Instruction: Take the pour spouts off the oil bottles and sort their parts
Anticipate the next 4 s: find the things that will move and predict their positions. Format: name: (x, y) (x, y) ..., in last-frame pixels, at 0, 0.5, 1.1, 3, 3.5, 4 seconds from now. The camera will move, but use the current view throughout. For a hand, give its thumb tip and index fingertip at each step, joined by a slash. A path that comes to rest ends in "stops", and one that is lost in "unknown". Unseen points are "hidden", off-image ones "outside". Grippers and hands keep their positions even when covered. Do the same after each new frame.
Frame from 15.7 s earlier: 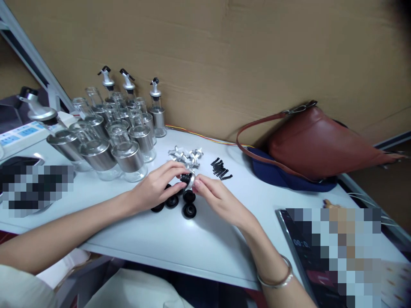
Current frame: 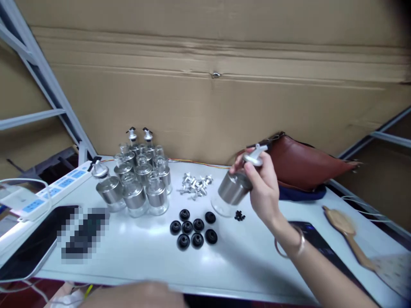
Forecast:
glass oil bottle with steel sleeve: (232, 190) (245, 229) (243, 236) (210, 158) (166, 152) (169, 155)
silver pour spout with black stopper: (254, 158) (259, 215) (257, 214) hidden hidden (265, 250)
black spout lever: hidden (262, 204) (260, 203) hidden hidden (270, 241)
left hand: (195, 299)/(204, 276) (259, 253)/(256, 216) (258, 268)/(255, 213) (220, 143)/(214, 136) (168, 141)/(170, 135) (168, 146)/(171, 140)
right hand: (244, 161)/(246, 154) (258, 222)/(248, 208) (254, 221)/(247, 217) unknown

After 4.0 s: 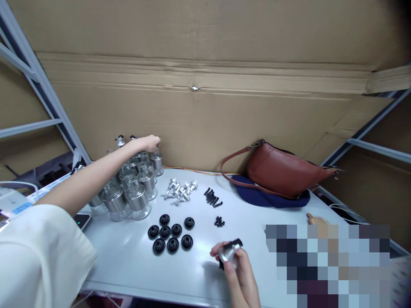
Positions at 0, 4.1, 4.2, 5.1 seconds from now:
silver pour spout with black stopper: (227, 253) (191, 193) (191, 197) (190, 198)
left hand: (155, 153)/(159, 148) (184, 294)/(185, 288) outside/(187, 294) (186, 307)/(187, 299)
right hand: (226, 252)/(221, 245) (189, 194)/(195, 202) (188, 195)/(194, 203) (188, 198)/(191, 200)

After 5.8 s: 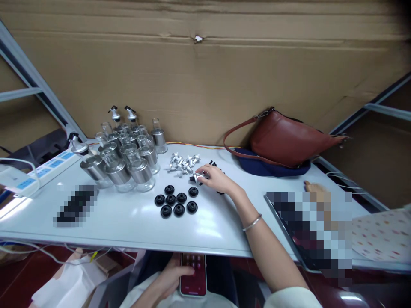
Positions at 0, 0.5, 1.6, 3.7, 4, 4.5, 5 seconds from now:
silver pour spout with black stopper: (196, 177) (195, 176) (217, 156) (204, 182) (196, 174) (198, 179) (197, 179)
smartphone: (193, 274) (193, 276) (191, 277) (178, 266) stops
left hand: (194, 273)/(195, 252) (196, 273)/(194, 252) (189, 261)/(188, 246) unknown
right hand: (199, 178)/(195, 175) (199, 176)/(195, 173) (219, 152)/(221, 155) (195, 168)/(202, 177) (199, 167)/(197, 170) (202, 171)/(200, 174) (203, 171)/(205, 179)

